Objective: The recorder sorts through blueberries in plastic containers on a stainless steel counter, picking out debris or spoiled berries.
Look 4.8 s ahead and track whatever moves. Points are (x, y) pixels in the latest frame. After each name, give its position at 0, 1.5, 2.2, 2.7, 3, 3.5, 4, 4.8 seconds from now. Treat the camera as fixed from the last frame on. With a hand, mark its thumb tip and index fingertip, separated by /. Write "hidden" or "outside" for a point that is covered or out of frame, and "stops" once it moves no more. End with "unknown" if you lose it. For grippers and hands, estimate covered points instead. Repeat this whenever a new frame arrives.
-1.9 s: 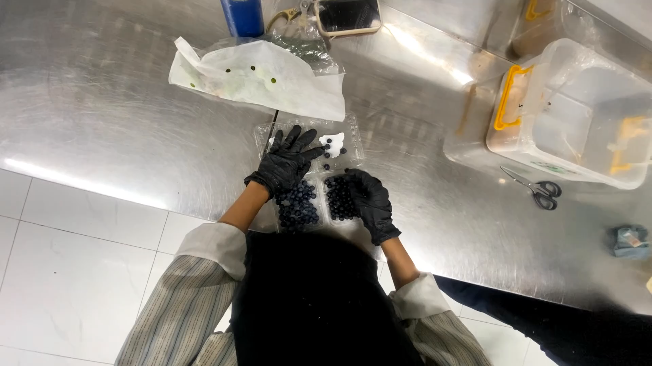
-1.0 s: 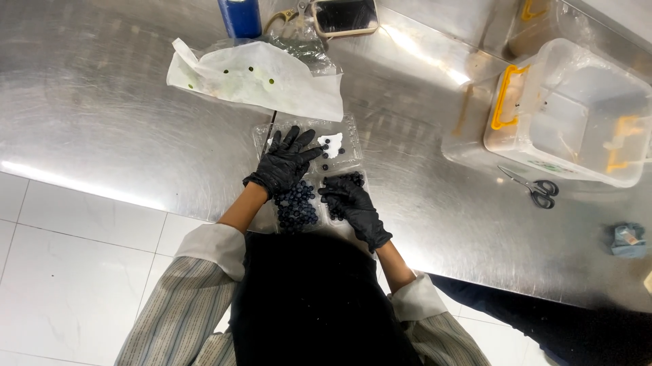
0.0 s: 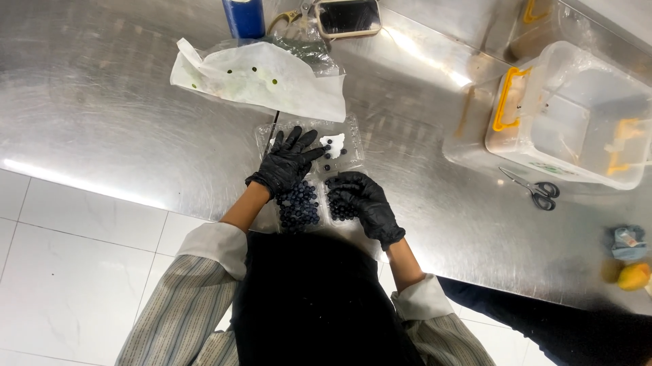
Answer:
right hand: (342, 193)/(337, 179) (338, 183)/(341, 167) (349, 172)/(349, 159) (335, 185)/(338, 167) (348, 168)/(356, 149) (341, 183)/(341, 169) (341, 186)/(336, 172) (347, 177)/(347, 169)

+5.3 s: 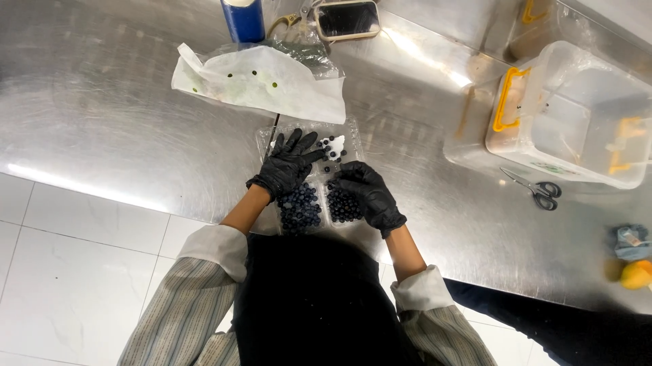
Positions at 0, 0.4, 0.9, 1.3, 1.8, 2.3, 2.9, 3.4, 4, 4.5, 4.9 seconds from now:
single blueberry: hidden hidden hidden hidden hidden hidden hidden hidden hidden (349, 151) (358, 161)
right hand: (343, 183)/(341, 170) (353, 176)/(353, 166) (353, 187)/(342, 180) (335, 190)/(332, 172) (357, 190)/(353, 175) (350, 198)/(338, 185) (348, 202)/(344, 180) (357, 193)/(347, 182) (360, 197)/(348, 191) (359, 169)/(363, 151) (343, 202)/(341, 187)

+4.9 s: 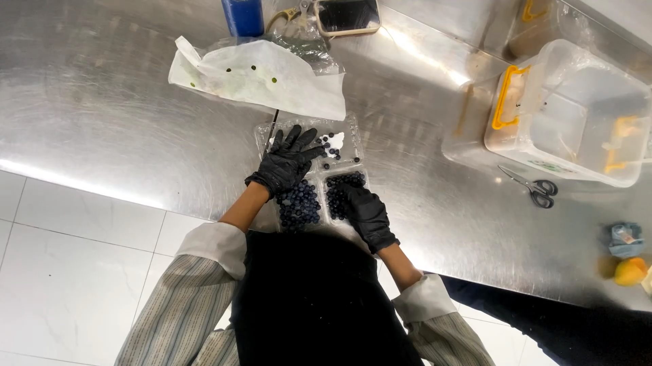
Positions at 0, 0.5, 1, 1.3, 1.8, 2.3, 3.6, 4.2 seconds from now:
right hand: (341, 201)/(340, 185) (330, 207)/(327, 187) (341, 202)/(332, 183) (339, 194)/(336, 180) (335, 186)/(332, 173) (336, 201)/(334, 188) (338, 196)/(336, 184) (331, 205)/(330, 185)

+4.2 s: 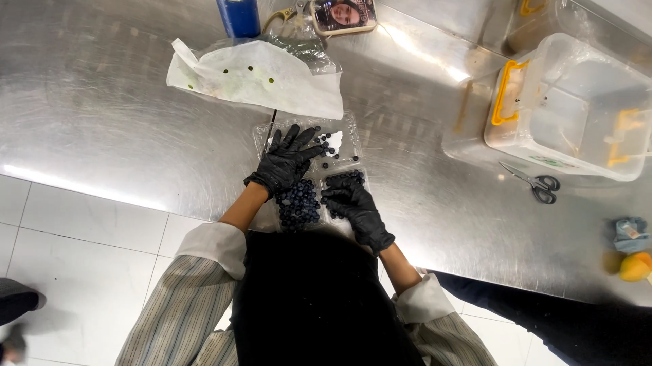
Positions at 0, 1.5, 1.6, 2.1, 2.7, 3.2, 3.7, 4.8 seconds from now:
right hand: (330, 204)/(329, 185) (321, 201)/(315, 193) (339, 192)/(336, 182) (330, 200)/(323, 188) (338, 206)/(336, 185) (347, 187)/(347, 175) (329, 197)/(326, 185) (337, 200)/(331, 186)

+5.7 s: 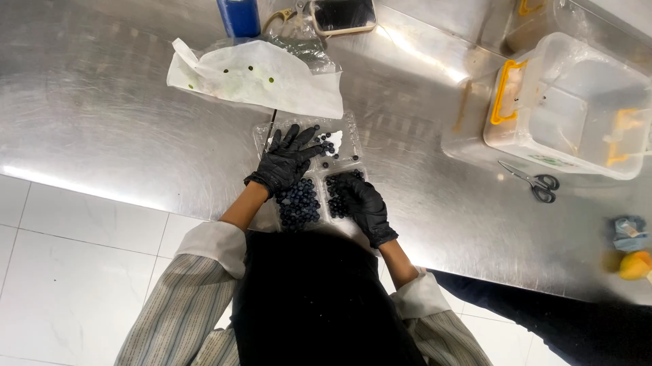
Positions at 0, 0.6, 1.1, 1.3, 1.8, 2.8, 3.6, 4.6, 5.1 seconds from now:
right hand: (343, 192)/(339, 178) (341, 192)/(334, 176) (337, 194)/(335, 176) (341, 192)/(340, 178) (337, 197)/(334, 180) (336, 192)/(334, 179) (340, 197)/(332, 187) (345, 176)/(335, 170) (330, 190)/(330, 175)

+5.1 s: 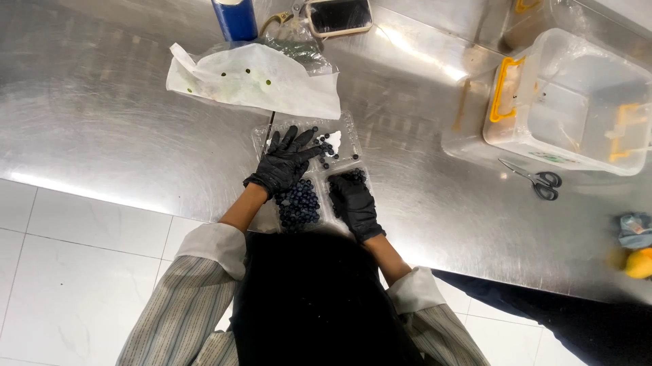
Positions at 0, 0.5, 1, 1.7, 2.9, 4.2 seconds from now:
right hand: (331, 192)/(331, 178) (332, 190)/(330, 174) (343, 166)/(344, 162) (329, 192)/(328, 179) (328, 190)/(326, 171) (344, 184)/(340, 175)

